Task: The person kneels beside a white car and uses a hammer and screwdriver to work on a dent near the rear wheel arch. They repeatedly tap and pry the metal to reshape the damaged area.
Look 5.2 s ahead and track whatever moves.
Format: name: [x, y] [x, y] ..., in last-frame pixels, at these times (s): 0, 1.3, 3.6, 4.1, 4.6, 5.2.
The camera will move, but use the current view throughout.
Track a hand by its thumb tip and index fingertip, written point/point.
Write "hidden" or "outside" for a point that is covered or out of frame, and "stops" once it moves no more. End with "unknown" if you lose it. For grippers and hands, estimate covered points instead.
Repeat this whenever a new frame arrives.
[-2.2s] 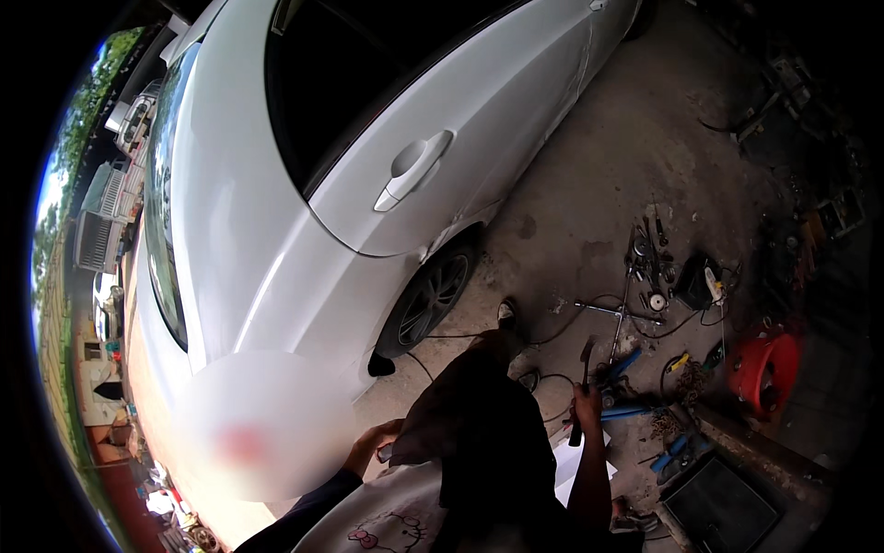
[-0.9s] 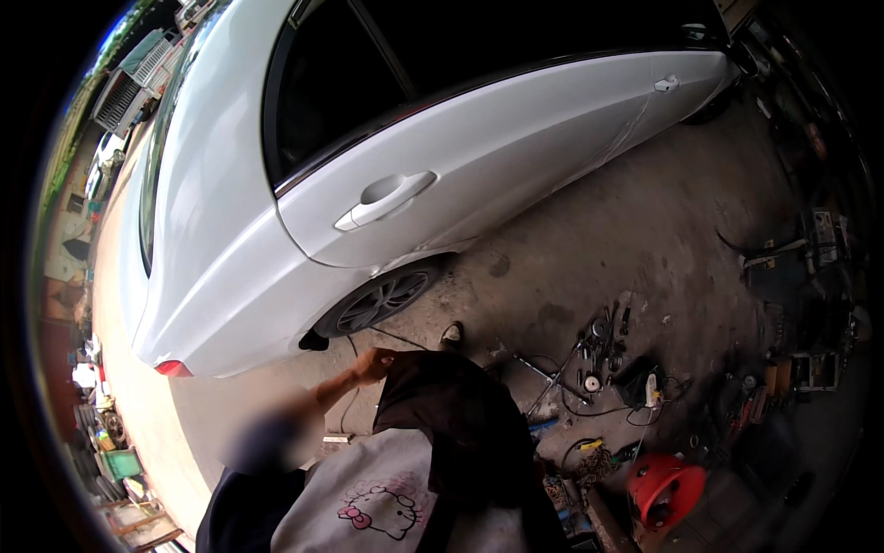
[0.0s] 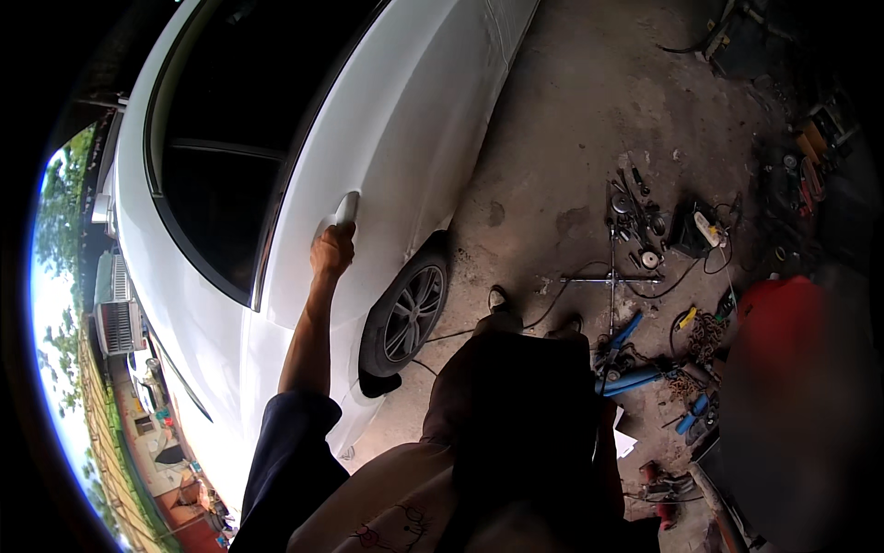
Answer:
metal body hammer: hidden [687, 329] [707, 231] [680, 247] [689, 236] [693, 235]
white rear car door: [373, 152] [694, 198] hidden hidden [712, 182] [713, 169]
left hand: [353, 227]/[351, 244] [765, 285]/[753, 280] unknown
right hand: [595, 395]/[596, 405] [689, 332]/[679, 329] [708, 217]/[702, 214] [694, 232]/[691, 225] [701, 217]/[696, 215] [699, 220]/[693, 217]

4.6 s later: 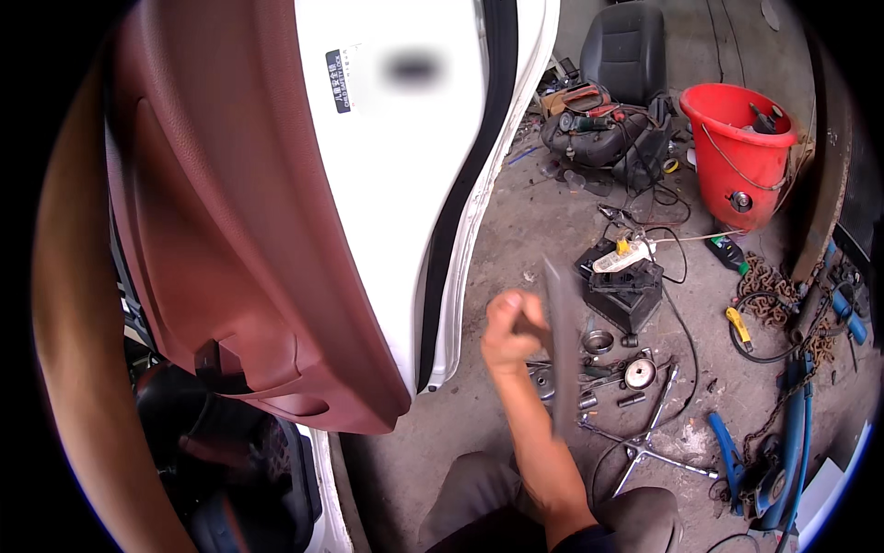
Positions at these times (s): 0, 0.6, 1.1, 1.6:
metal body hammer: [547, 339] [544, 325] [516, 360] [473, 261]
white rear car door: [318, 194] [295, 175] [305, 186] [318, 184]
right hand: [496, 281]/[492, 297] [498, 290]/[489, 306] [479, 294]/[480, 291] [460, 282]/[464, 287]

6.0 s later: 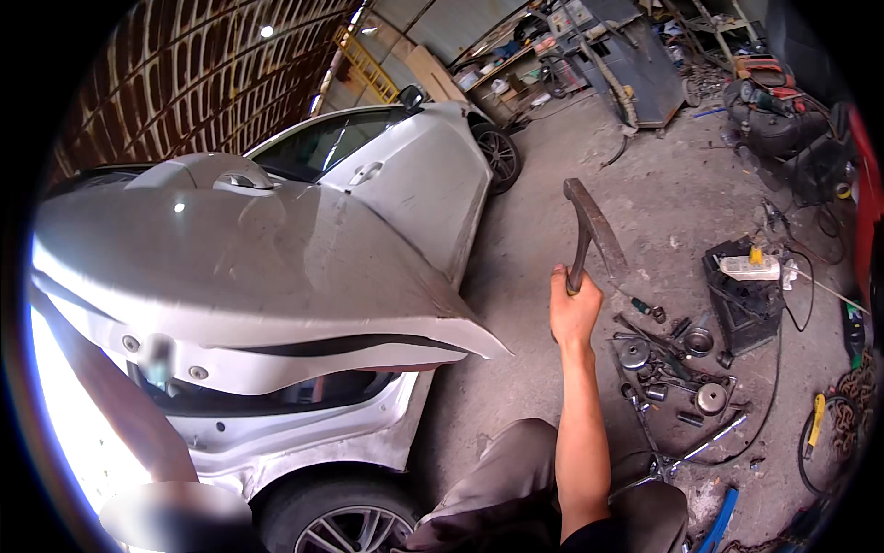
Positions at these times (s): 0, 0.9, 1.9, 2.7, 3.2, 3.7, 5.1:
metal body hammer: [581, 249] [387, 421] [305, 486] [344, 524] [376, 541] [311, 531] outside
white rear car door: hidden [288, 395] [265, 408] stops
right hand: [561, 266]/[562, 282] [374, 426]/[387, 433] [302, 496]/[308, 499] [338, 533]/[350, 541] [371, 551]/outside [306, 539]/[316, 544] outside

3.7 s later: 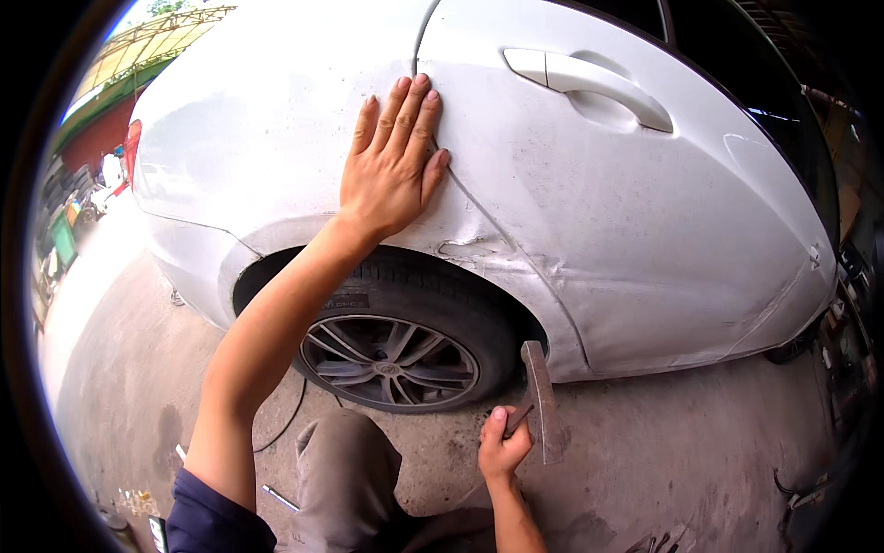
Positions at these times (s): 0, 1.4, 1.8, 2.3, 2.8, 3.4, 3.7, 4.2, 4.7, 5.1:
metal body hammer: [522, 412] [478, 474] [478, 491] [507, 506] [552, 538] hidden hidden hidden hidden hidden
white rear car door: [649, 200] [649, 200] [675, 164] [669, 201] [733, 186] hidden hidden hidden hidden hidden
left hand: [443, 148]/[435, 89] [501, 95]/[488, 32] [572, 44]/[566, 38] [602, 101]/[591, 96] unknown
right hand: [499, 412]/[494, 423] [452, 473]/[443, 486] [447, 493]/[436, 504] [481, 494]/[467, 506] [547, 521]/[526, 528] unknown

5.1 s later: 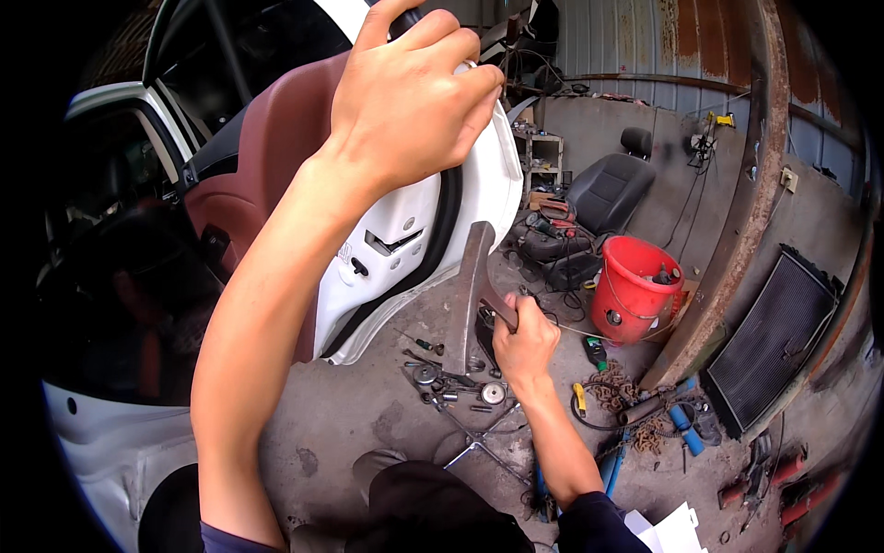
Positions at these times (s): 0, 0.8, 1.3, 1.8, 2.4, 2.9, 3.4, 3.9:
metal body hammer: [495, 300] [506, 336] [523, 285] [553, 342] [376, 463] [281, 512] outside outside
white rear car door: [356, 207] [358, 208] [374, 203] [358, 206] [111, 373] [101, 393] [115, 400] [115, 400]
left hand: [492, 92]/[495, 85] [495, 84]/[498, 80] [531, 97]/[536, 93] [524, 89]/[528, 83] unknown
right hand: [502, 308]/[511, 323] [510, 307]/[518, 323] [516, 306]/[522, 321] [534, 329]/[528, 343] [351, 460]/[356, 480] [263, 517]/[278, 529] outside unknown

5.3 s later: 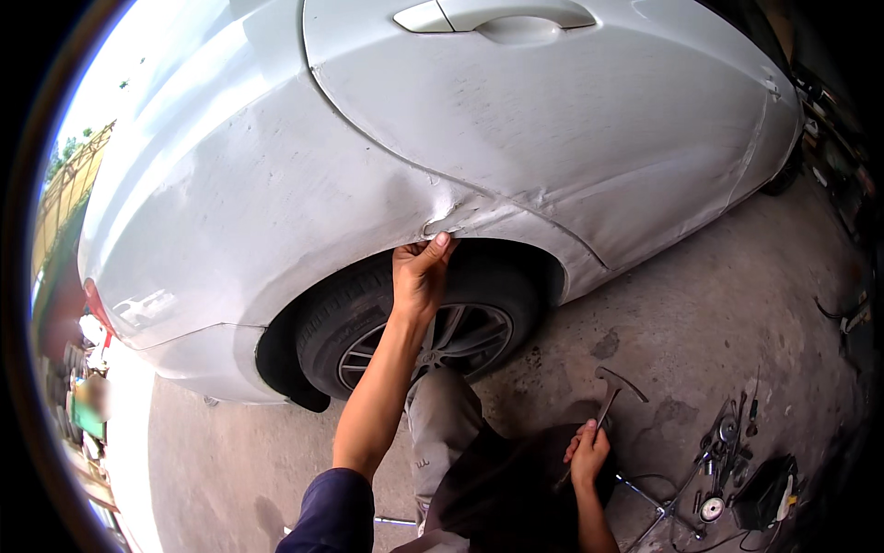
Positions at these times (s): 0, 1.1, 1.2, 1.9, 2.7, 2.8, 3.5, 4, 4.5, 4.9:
metal body hammer: [602, 415] [472, 305] [469, 311] [424, 295] [417, 297] [428, 286] [541, 435] [500, 452] [526, 394] [605, 431]
left hand: [442, 233]/[438, 216] [341, 267]/[360, 243] [342, 267]/[361, 243] [329, 285]/[351, 259] [325, 283]/[346, 258] [325, 284]/[345, 259] [343, 307]/[357, 277] [336, 307]/[347, 289] [405, 401]/[423, 377] [544, 389]/[551, 383]
right hand: [593, 421]/[580, 434] [475, 295]/[493, 302] [474, 297]/[493, 304] [427, 323]/[446, 326] [421, 315]/[445, 323] [427, 309]/[450, 317] [533, 444]/[525, 452] [491, 462]/[493, 450] [513, 400]/[520, 393] [592, 434]/[598, 428]

